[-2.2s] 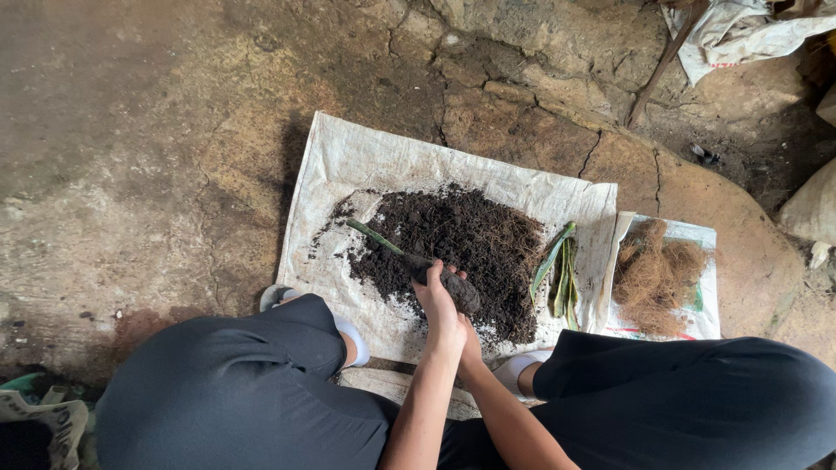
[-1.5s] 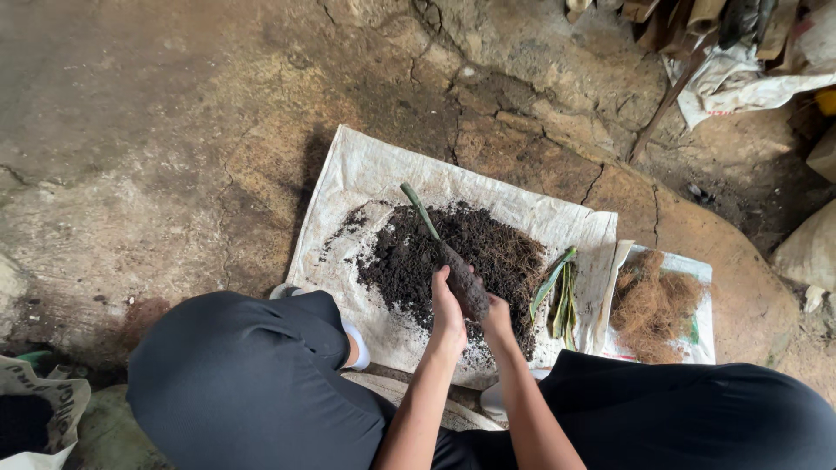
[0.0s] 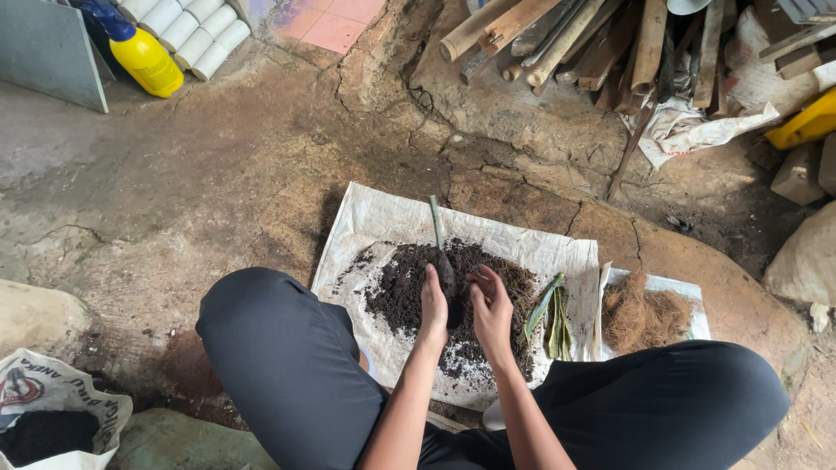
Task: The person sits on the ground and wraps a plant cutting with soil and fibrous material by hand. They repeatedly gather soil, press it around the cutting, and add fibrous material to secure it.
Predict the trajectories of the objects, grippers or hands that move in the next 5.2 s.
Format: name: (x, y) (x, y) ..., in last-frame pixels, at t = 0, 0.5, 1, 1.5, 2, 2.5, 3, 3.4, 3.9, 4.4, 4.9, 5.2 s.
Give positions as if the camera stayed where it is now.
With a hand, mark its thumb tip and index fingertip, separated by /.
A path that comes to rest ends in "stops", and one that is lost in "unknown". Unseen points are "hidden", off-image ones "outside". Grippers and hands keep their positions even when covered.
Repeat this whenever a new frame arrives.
green leaf cutting with soil-packed base: (444, 268) (470, 280) (458, 279) (464, 270) (469, 270) (472, 274) (486, 272) (472, 277) (481, 276) (478, 274) (453, 287) (434, 300)
left hand: (427, 267)/(444, 270) (454, 274)/(473, 299) (448, 280)/(463, 281) (457, 285)/(471, 276) (461, 286)/(472, 272) (455, 268)/(478, 287) (478, 282)/(473, 273) (416, 267)/(428, 257) (426, 267)/(442, 264) (438, 268)/(453, 268) (440, 276)/(459, 281) (449, 294)/(444, 306)
right hand: (474, 287)/(479, 265) (489, 281)/(463, 290) (495, 282)/(490, 274) (488, 278)/(466, 278) (474, 283)/(465, 274) (485, 276)/(461, 282) (497, 279)/(464, 275) (474, 286)/(458, 283) (482, 285)/(466, 284) (472, 286)/(464, 280) (482, 278)/(473, 260) (501, 283)/(480, 282)

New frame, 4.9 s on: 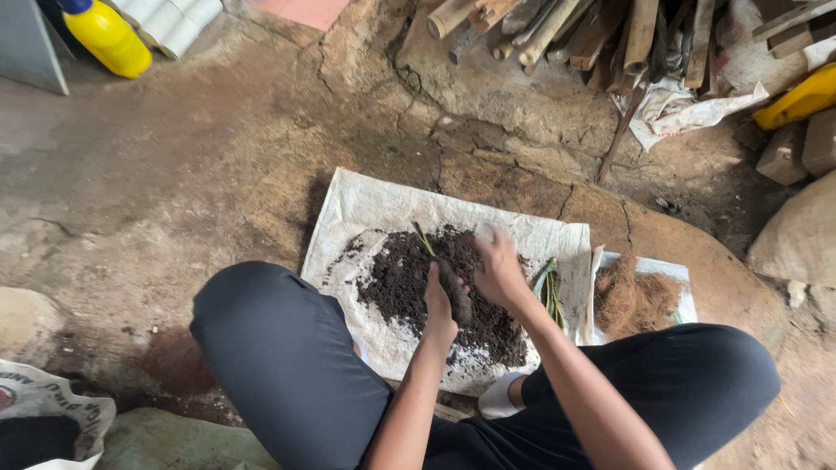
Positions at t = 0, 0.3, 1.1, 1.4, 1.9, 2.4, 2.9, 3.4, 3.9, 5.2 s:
green leaf cutting with soil-packed base: (445, 274) (423, 284) (440, 294) (441, 290) (447, 271) stops
left hand: (431, 263)/(451, 268) (441, 281)/(436, 293) (452, 299)/(437, 300) (437, 286)/(452, 298) (495, 273)/(509, 271) (494, 271)/(519, 282) (467, 262)/(522, 266) (502, 273)/(510, 278) (490, 279)/(515, 245) (527, 330)/(521, 259)
right hand: (475, 265)/(466, 246) (494, 269)/(472, 268) (506, 303)/(509, 271) (507, 301)/(506, 279) (546, 239)/(507, 243) (501, 262)/(488, 251) (514, 251)/(493, 236) (507, 255)/(482, 244) (515, 286)/(515, 331) (526, 276)/(478, 263)

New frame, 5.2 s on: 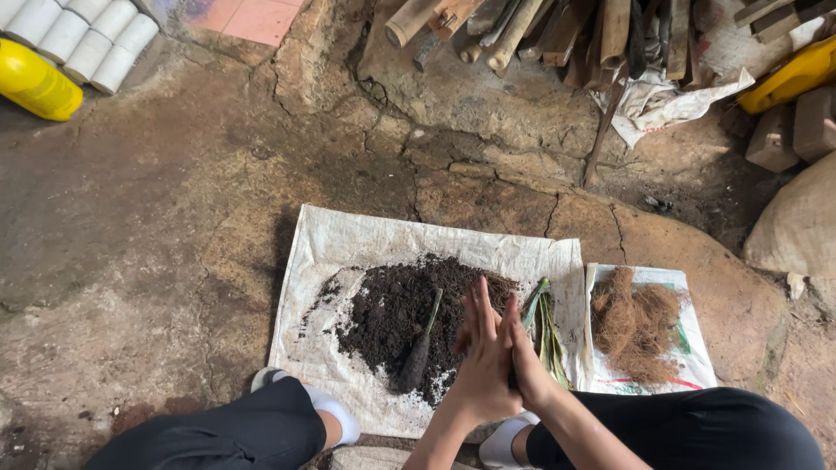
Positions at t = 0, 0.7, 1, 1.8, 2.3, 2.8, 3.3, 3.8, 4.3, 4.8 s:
green leaf cutting with soil-packed base: (421, 345) (421, 345) (421, 345) (421, 345) (421, 345) (421, 345) (421, 345) (421, 345) (433, 327) (417, 313)
left hand: (521, 366)/(507, 296) (597, 356)/(591, 266) (486, 409)/(519, 357) (414, 217)/(438, 190) (406, 246)/(431, 206) (420, 205)/(456, 176) (397, 165)/(401, 120) (395, 313)/(383, 333) (417, 383)/(397, 360) (404, 383)/(397, 375)
right hand: (515, 315)/(463, 296) (600, 289)/(556, 221) (484, 456)/(423, 396) (447, 226)/(423, 195) (429, 165)/(398, 170) (449, 143)/(419, 147) (467, 165)/(445, 107) (435, 317)/(461, 342) (438, 374)/(440, 362) (419, 372)/(419, 348)

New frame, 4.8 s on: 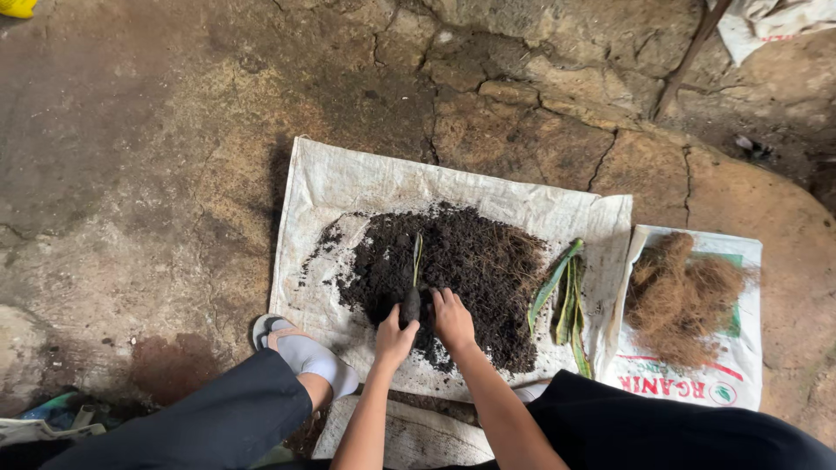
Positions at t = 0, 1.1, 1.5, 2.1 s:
green leaf cutting with soil-packed base: (413, 295) (356, 452) outside (292, 426)
left hand: (416, 320)/(410, 310) (426, 255)/(434, 258) (419, 249)/(436, 262) (419, 243)/(439, 253)
right hand: (431, 312)/(433, 288) (449, 258)/(453, 249) (450, 256)/(458, 249) (468, 262)/(473, 256)

